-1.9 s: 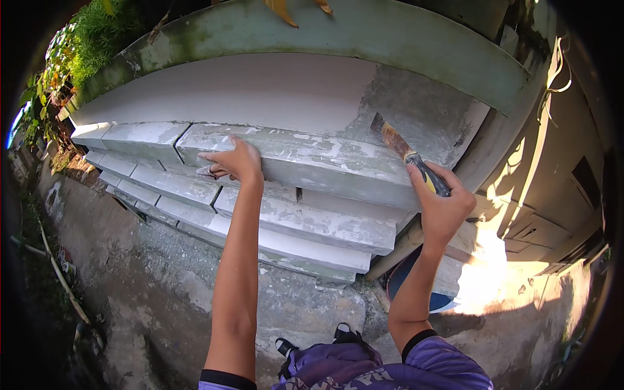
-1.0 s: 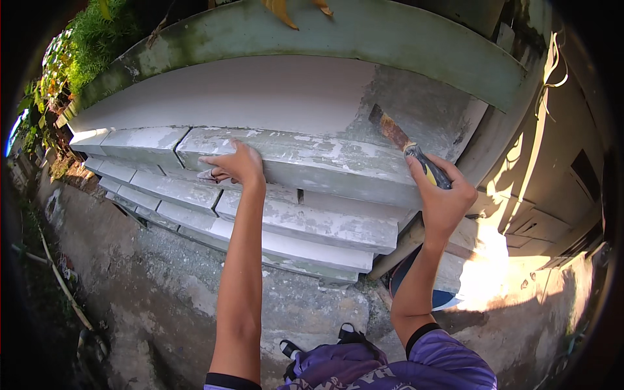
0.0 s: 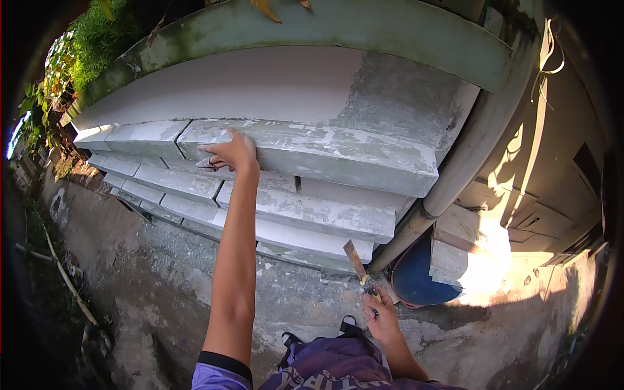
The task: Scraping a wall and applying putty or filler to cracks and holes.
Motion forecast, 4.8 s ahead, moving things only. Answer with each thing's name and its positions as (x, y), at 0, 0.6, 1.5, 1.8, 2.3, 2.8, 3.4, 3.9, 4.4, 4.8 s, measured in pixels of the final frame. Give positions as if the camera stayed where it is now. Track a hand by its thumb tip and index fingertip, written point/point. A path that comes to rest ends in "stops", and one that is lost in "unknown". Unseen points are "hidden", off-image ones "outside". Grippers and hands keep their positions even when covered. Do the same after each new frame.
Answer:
rusty putty knife with black and yellow handle: (365, 280) (340, 279) (287, 267) (334, 259) (376, 256) (408, 284) (445, 302) (425, 272) (401, 177) (391, 154)
folded dusty sandpaper: (209, 163) (228, 305) (190, 284) (187, 198) (273, 116) (359, 116) (472, 196) (374, 238) (238, 243) (214, 208)
left hand: (231, 129)/(199, 152) (232, 306)/(222, 303) (212, 295)/(202, 283) (253, 213)/(235, 189) (353, 176)/(307, 131) (420, 192)/(376, 140) (456, 249)/(461, 220) (368, 268)/(375, 262) (276, 252)/(262, 240) (248, 199)/(222, 198)
right hand: (369, 295)/(367, 287) (349, 291)/(334, 294) (292, 280)/(280, 284) (334, 274)/(318, 275) (375, 268)/(356, 269) (404, 296)/(387, 294) (433, 313)/(419, 302) (415, 286)/(415, 276) (396, 203)/(410, 187) (390, 179)/(400, 162)

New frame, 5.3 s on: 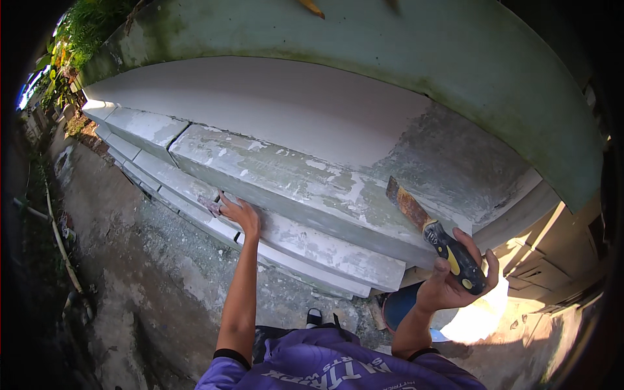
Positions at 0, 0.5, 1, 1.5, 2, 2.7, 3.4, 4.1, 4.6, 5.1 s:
rusty putty knife with black and yellow handle: (430, 229) (381, 236) (407, 270) (447, 308) (449, 219) (455, 175) (438, 184) (431, 182) (438, 181) (438, 179)
folded dusty sandpaper: (210, 205) (221, 197) (227, 195) stops
left hand: (240, 199)/(219, 192) (253, 204)/(231, 197) (258, 200)/(237, 192) (261, 198)/(239, 190) (261, 198)/(239, 189) (260, 201)/(240, 193) stops
right hand: (437, 254)/(490, 251) (372, 279)/(410, 277) (403, 296)/(418, 288) (443, 331)/(455, 326) (509, 196)/(482, 210) (527, 168)/(504, 163) (509, 177)/(487, 177) (492, 159)/(467, 168) (498, 158)/(473, 171) (504, 165)/(480, 166)

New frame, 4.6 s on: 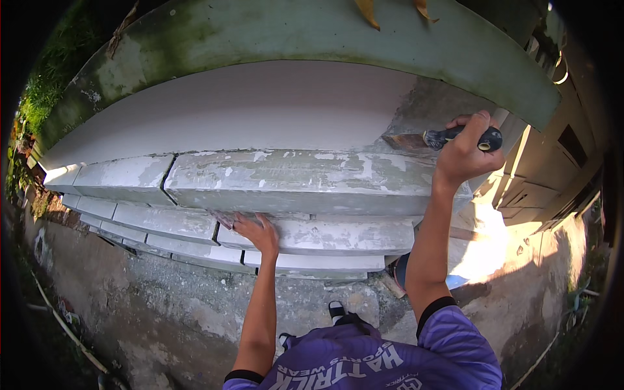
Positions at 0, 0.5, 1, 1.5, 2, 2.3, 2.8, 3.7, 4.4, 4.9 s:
rusty putty knife with black and yellow handle: (435, 139) (431, 139) (443, 133) (444, 132) (430, 140) (432, 138) (438, 138) (430, 142) (428, 143) (421, 141)
right hand: (475, 110)/(459, 125) (478, 114)/(460, 120) (492, 105)/(473, 112) (487, 106)/(471, 112) (465, 109)/(449, 121) (479, 110)/(463, 121) (474, 107)/(459, 122) (469, 113)/(456, 129) (476, 121)/(459, 138) (468, 118)/(454, 132)

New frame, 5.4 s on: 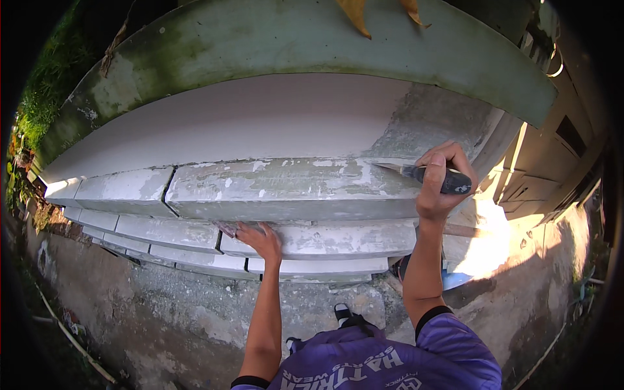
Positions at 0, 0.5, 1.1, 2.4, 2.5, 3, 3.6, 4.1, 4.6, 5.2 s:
rusty putty knife with black and yellow handle: (414, 173) (363, 221) (479, 264) (500, 253) (507, 263) (504, 285) (459, 266) (432, 213) (431, 160) (446, 174)
folded dusty sandpaper: (226, 228) (224, 228) (221, 227) (445, 160) (470, 174) (415, 246) (257, 285) (240, 252) (252, 239) (256, 241)
left hand: (261, 223)/(237, 222) (260, 221)/(235, 221) (257, 218)/(230, 219) (470, 226)/(452, 189) (481, 237)/(473, 203) (414, 286)/(425, 274) (299, 315)/(290, 297) (284, 270)/(266, 253) (285, 249)/(277, 235) (287, 254)/(280, 238)
right hand: (442, 154)/(440, 170) (372, 251)/(370, 237) (469, 274)/(473, 264) (494, 262)/(496, 257) (501, 272)/(502, 267) (503, 298)/(508, 290) (451, 293)/(463, 283) (439, 236)/(452, 221) (438, 180)/(449, 164) (447, 187)/(459, 172)

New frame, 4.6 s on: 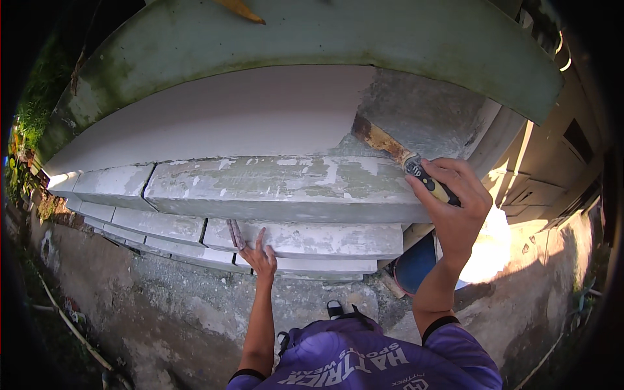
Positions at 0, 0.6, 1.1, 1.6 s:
rusty putty knife with black and yellow handle: (407, 160) (426, 176) (429, 189) (402, 193)
right hand: (415, 183)/(428, 165) (426, 191)/(441, 175) (427, 204)/(442, 190) (405, 208)/(421, 197)

